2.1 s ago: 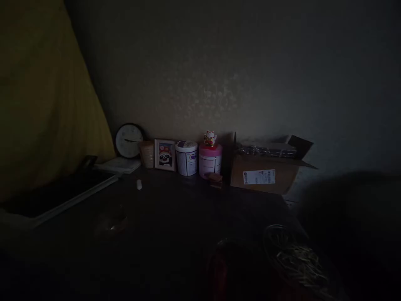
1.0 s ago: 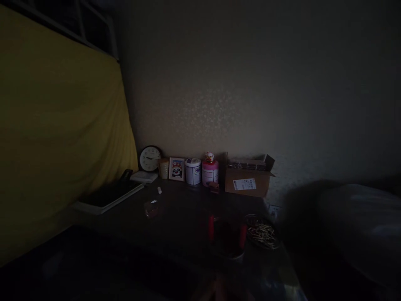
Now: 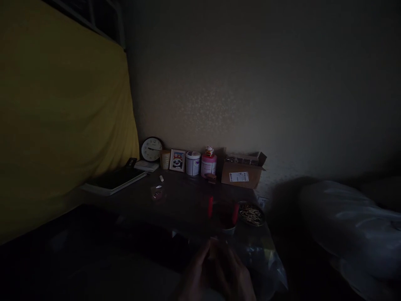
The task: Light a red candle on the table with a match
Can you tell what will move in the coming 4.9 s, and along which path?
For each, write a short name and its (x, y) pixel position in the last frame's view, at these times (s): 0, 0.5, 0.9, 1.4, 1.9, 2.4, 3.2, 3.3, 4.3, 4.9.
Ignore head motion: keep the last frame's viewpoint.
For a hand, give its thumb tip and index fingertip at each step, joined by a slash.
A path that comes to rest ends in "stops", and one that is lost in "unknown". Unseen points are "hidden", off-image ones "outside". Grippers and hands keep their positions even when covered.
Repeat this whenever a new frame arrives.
small brown matchbox: (213, 251) (216, 251) (213, 255) (211, 266) (211, 269) (210, 269) (211, 272) stops
left hand: (209, 242)/(221, 241) (211, 244)/(224, 244) (210, 243)/(220, 246) (211, 251)/(216, 253) (213, 254)/(217, 262) (212, 253)/(217, 262) (214, 257)/(219, 265) stops
right hand: (218, 260)/(213, 242) (221, 261)/(218, 242) (226, 254)/(222, 247) (226, 255)/(218, 252) (226, 261)/(219, 261) (225, 261)/(220, 264) (225, 265)/(221, 267) (225, 265)/(220, 264) stops

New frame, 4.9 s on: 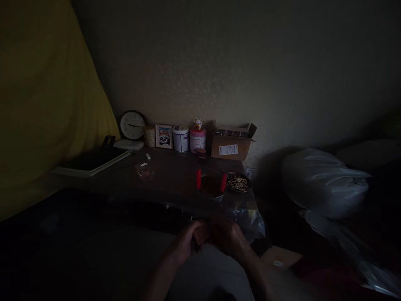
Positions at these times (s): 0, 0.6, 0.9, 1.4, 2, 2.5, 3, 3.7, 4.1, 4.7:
small brown matchbox: (202, 234) (202, 235) (202, 235) (201, 233) (201, 231) (198, 229) (200, 231) (195, 225) (194, 222) (197, 214)
left hand: (203, 221)/(208, 227) (203, 222)/(210, 229) (204, 222)/(210, 229) (201, 220)/(207, 222) (204, 217)/(208, 224) (200, 213)/(204, 221) (206, 216)/(205, 222) (193, 211)/(200, 211) (191, 212)/(196, 208) (203, 211)/(201, 206)
right hand: (214, 227)/(208, 226) (214, 228)/(211, 231) (215, 228)/(210, 228) (216, 223)/(214, 224) (216, 222)/(212, 223) (212, 223)/(209, 223) (212, 221)/(210, 221) (213, 219)/(213, 220) (195, 233)/(198, 211) (206, 222)/(206, 210)

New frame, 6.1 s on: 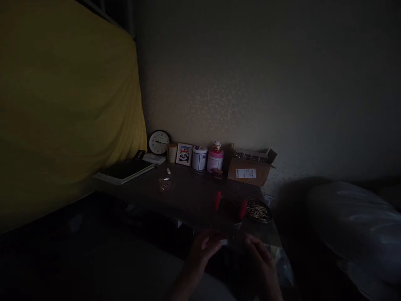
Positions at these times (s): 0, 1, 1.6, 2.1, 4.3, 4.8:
small brown matchbox: (217, 241) (220, 244) (220, 242) (213, 235) (199, 219) (185, 213)
wooden match: hidden (233, 238) (233, 238) hidden (232, 221) (230, 211)
left hand: (220, 241)/(224, 234) (225, 241)/(225, 233) (223, 239)/(224, 232) (215, 232)/(216, 227) (197, 214)/(197, 215) (183, 211)/(186, 209)
right hand: (245, 241)/(243, 237) (237, 248)/(233, 242) (236, 248)/(233, 240) (236, 241)/(231, 235) (197, 218)/(187, 220) (235, 215)/(235, 215)

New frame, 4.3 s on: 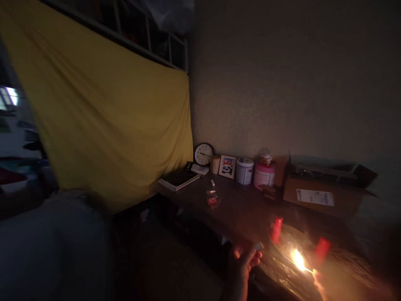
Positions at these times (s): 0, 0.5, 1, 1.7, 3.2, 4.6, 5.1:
small brown matchbox: (256, 249) (239, 237) (239, 238) (241, 240) (242, 240) (248, 246) (246, 245)
wooden match: (308, 269) (302, 253) (299, 240) (290, 224) (284, 221) hidden hidden
left hand: (253, 243)/(253, 243) (237, 235)/(239, 233) (238, 237)/(239, 234) (240, 238)/(240, 235) (241, 239)/(242, 236) (248, 245)/(247, 243) (244, 245)/(245, 243)
right hand: (254, 248)/(241, 247) (313, 262)/(311, 260) (308, 247)/(306, 246) (298, 231)/(296, 231) (290, 226)/(288, 228) outside/(400, 299) (341, 248)/(336, 248)

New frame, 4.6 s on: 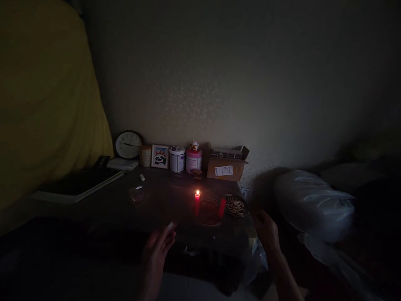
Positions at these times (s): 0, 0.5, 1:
right hand: (252, 215)/(251, 215) (232, 198)/(230, 199) (242, 209)/(241, 209)

